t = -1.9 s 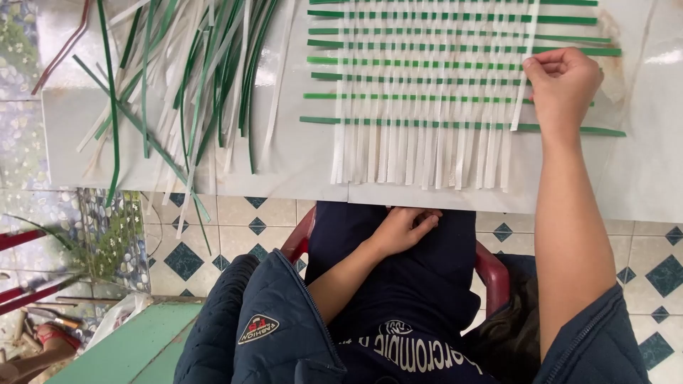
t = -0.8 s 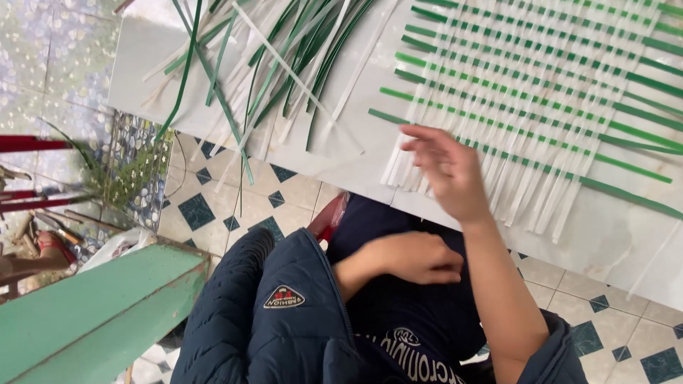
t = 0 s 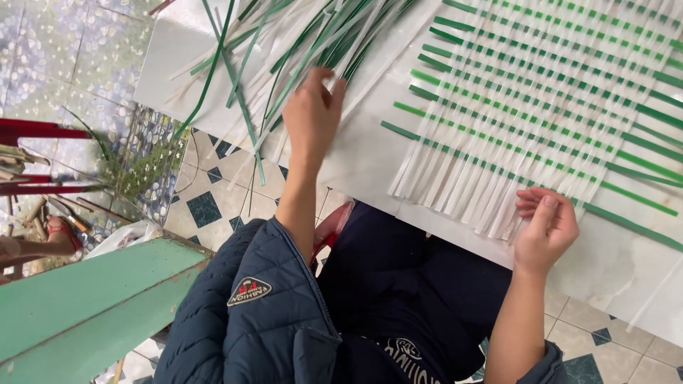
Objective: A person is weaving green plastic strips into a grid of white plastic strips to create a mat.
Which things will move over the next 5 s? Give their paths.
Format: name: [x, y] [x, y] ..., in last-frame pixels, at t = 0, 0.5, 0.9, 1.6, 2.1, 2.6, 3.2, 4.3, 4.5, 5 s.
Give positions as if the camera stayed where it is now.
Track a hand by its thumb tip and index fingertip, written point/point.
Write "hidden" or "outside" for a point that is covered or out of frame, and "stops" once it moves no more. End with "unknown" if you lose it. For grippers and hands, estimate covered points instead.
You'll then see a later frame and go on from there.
white plastic strip: hidden [298, 73] [299, 95] [261, 122] [192, 113] [677, 187] [640, 139] [624, 152] [629, 151] [441, 235]
left hand: [340, 80]/[332, 78] [267, 129]/[261, 119] [247, 177]/[244, 189] [216, 208]/[224, 230] [222, 220]/[239, 221] [518, 288]/[514, 305] [472, 276]/[476, 291] [460, 260]/[469, 279] [463, 262]/[472, 280] [482, 253]/[495, 231]
right hand: [552, 196]/[533, 191] [547, 197]/[532, 195] [546, 201]/[531, 198] [552, 208]/[535, 204] [555, 211]/[538, 207] [533, 271]/[511, 271] [594, 218]/[586, 240] [588, 229]/[576, 248] [591, 231]/[577, 247] [538, 316]/[536, 321]

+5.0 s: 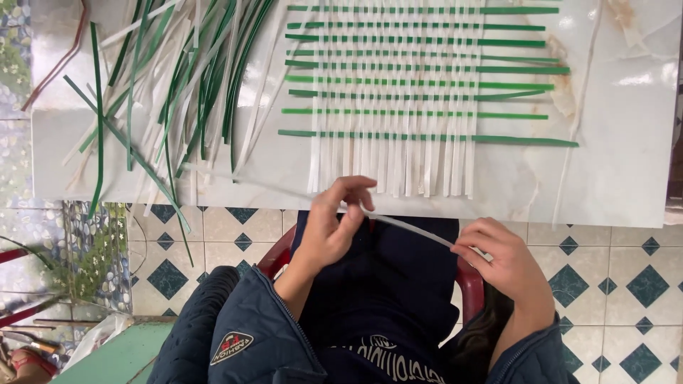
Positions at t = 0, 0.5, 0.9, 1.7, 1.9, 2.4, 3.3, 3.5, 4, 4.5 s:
white plastic strip: [339, 206] [455, 213] [556, 202] [531, 213] [547, 206] [534, 186] [525, 189] [528, 191] [518, 185] [518, 179]
left hand: [358, 205]/[373, 183] [456, 197]/[468, 207] [448, 133]/[448, 114] [471, 141]/[487, 86] [469, 141]/[486, 86] [471, 141]/[496, 91] [479, 132]/[496, 84] [481, 128]/[502, 87] [483, 123]/[504, 81] [465, 82]/[503, 56]
right hand: [455, 243]/[455, 248] [467, 224]/[461, 234] [574, 221]/[564, 236] [540, 222]/[537, 227] [556, 211]/[547, 219] [541, 181]/[529, 196] [525, 190]/[522, 189] [529, 191]/[525, 192] [516, 184]/[513, 181] [519, 182]/[508, 186]

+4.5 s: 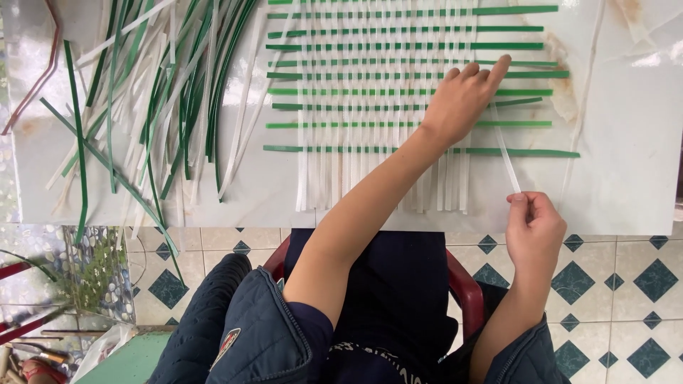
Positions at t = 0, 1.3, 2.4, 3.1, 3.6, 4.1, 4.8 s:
white plastic strip: [520, 194] [514, 192] [514, 190] hidden hidden [518, 174] [520, 169]
left hand: [462, 90]/[502, 63] [466, 87]/[490, 83] [473, 87]/[485, 89] [484, 92]/[485, 91] [478, 84]/[487, 88] [476, 89]/[489, 86] [467, 86]/[517, 60]
right hand: [521, 198]/[509, 201] [517, 199]/[503, 203] [513, 197]/[508, 204] [500, 124]/[495, 101] [519, 124]/[527, 99] [520, 182]/[522, 182] [519, 175]/[522, 178]

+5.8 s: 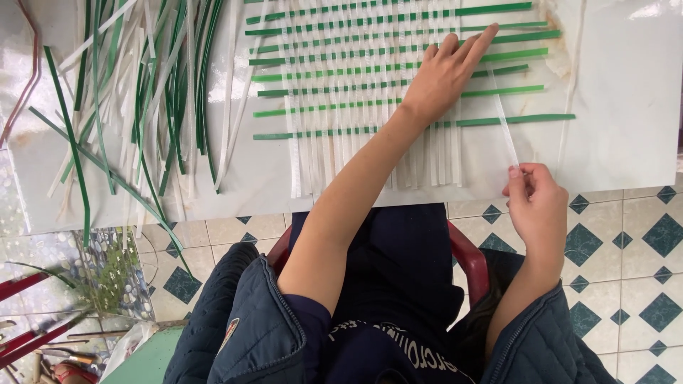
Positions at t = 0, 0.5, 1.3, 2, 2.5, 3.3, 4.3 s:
white plastic strip: [515, 164] [513, 163] [489, 169] [476, 159] [483, 147] [483, 143] [481, 136]
left hand: [447, 62]/[492, 27] [444, 60]/[487, 30] [440, 62]/[489, 26] [440, 62]/[490, 24] [463, 37]/outside [470, 42]/[484, 14] [453, 8]/[452, 5]
right hand: [515, 169]/[512, 174] [527, 233]/[518, 245] [491, 217]/[484, 240] [472, 211]/[468, 236] [481, 207]/[479, 235] [485, 204]/[480, 229] [482, 194]/[479, 221]

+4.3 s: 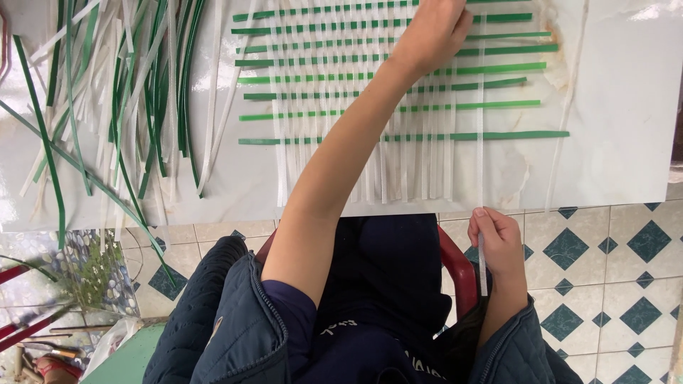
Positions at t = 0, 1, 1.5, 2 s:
white plastic strip: [480, 151] [465, 150] stops
right hand: [478, 211]/[475, 239] [462, 207]/[456, 234] [464, 204]/[460, 234] [473, 200]/[467, 233]

